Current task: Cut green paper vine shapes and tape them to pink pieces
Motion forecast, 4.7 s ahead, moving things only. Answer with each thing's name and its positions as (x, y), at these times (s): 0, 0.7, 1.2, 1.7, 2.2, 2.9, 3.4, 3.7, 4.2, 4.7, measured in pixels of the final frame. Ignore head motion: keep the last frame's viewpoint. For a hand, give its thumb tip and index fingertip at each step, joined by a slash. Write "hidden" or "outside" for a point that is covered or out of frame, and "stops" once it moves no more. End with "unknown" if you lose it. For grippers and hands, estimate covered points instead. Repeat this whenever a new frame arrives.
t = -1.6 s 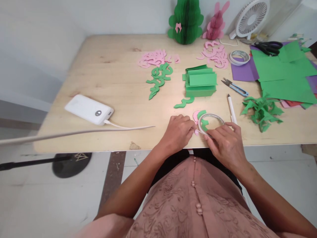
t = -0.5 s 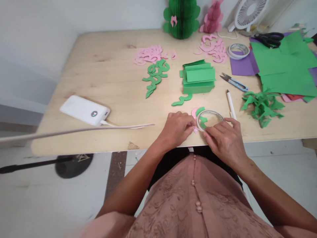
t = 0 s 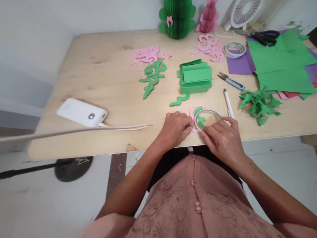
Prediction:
left hand: (190, 127)/(192, 130) (190, 126)/(192, 131) (190, 126)/(191, 130) (190, 126)/(192, 130) (190, 126)/(191, 130) (190, 126)/(191, 130) (190, 126)/(192, 130) (191, 125)/(193, 127) (194, 125)/(198, 124) (197, 127)/(196, 128)

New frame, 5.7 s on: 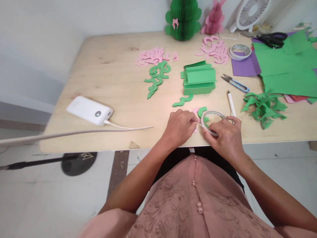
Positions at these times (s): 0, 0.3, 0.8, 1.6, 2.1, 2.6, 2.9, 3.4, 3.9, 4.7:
left hand: (194, 122)/(197, 126) (191, 127)/(195, 127) (195, 127)/(199, 127) (196, 130)/(196, 132) (196, 129)/(196, 132) (195, 129)/(196, 132) (198, 130)/(197, 132) (197, 130)/(198, 132) (200, 130)/(200, 132) (200, 129)/(200, 133)

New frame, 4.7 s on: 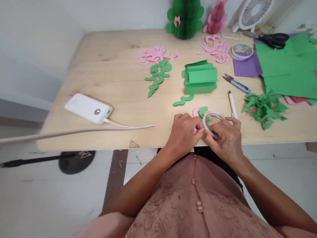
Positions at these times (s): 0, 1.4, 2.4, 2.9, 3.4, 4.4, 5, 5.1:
white tape roll: (215, 126) (215, 126) (216, 126) (221, 126) stops
left hand: (201, 129)/(201, 133) (201, 130)/(201, 132) (203, 130)/(203, 134) (209, 129)/(208, 136) (208, 130)/(212, 125) (211, 130)/(214, 133) stops
right hand: (205, 129)/(211, 137) (206, 129)/(210, 137) (207, 129)/(211, 138) (214, 130)/(218, 141) (215, 130)/(219, 139) (215, 131)/(217, 139) stops

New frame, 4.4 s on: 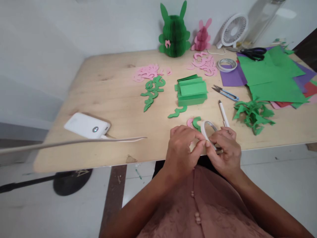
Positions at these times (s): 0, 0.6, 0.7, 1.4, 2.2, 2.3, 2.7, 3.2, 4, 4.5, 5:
white tape roll: (212, 136) (211, 136) (211, 136) (211, 137) (210, 138) stops
left hand: (202, 141)/(205, 143) (202, 140)/(205, 143) (202, 140)/(205, 143) (202, 141)/(205, 145) (202, 142)/(204, 145) (202, 142)/(204, 145) (202, 142)/(204, 146) (203, 144)/(206, 149) (205, 147)/(208, 151) (205, 147)/(208, 150) (202, 147)/(207, 145)
right hand: (206, 141)/(209, 149) (206, 141)/(209, 150) (206, 141)/(209, 150) (206, 142)/(210, 152) (205, 143)/(205, 151) (205, 143)/(204, 150) (206, 143)/(208, 153) (208, 146)/(209, 155) (209, 147)/(206, 155) (209, 146)/(209, 158) (208, 145)/(207, 154)

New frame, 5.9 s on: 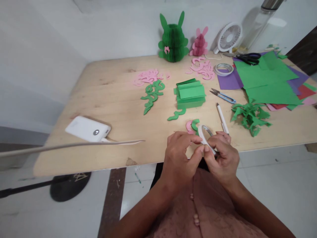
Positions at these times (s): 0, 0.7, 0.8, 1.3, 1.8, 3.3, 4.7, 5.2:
white tape roll: (209, 139) (209, 138) (208, 139) (205, 141) (203, 142) (215, 139) stops
left hand: (199, 146)/(203, 144) (202, 147)/(206, 149) (202, 147)/(206, 150) (203, 150)/(205, 152) (203, 150)/(205, 151) (203, 151)/(209, 147) (201, 149)/(206, 153) (201, 148)/(205, 151)

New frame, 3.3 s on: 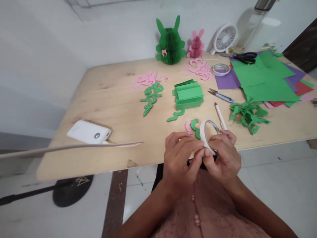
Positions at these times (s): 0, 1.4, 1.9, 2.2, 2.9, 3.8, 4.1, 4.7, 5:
white tape roll: (211, 137) (212, 135) (211, 135) (207, 136) (208, 137) (271, 104) (276, 102) (272, 106) (270, 104)
small piece of white tape: hidden hidden hidden hidden hidden (191, 135) (188, 136) (180, 132) (185, 134)
left hand: (201, 150)/(207, 146) (200, 148)/(204, 151) (199, 147)/(203, 150) (197, 147)/(200, 150) (192, 146)/(195, 148) (191, 138)/(190, 136) (187, 137)/(185, 137) (179, 134)/(179, 133) (184, 137)/(184, 137)
right hand: (206, 148)/(206, 151) (205, 147)/(206, 150) (205, 145)/(205, 149) (204, 147)/(203, 150) (204, 148)/(203, 150) (261, 111)/(262, 111) (264, 111)/(267, 110) (267, 109)/(274, 108) (233, 126)/(229, 122)

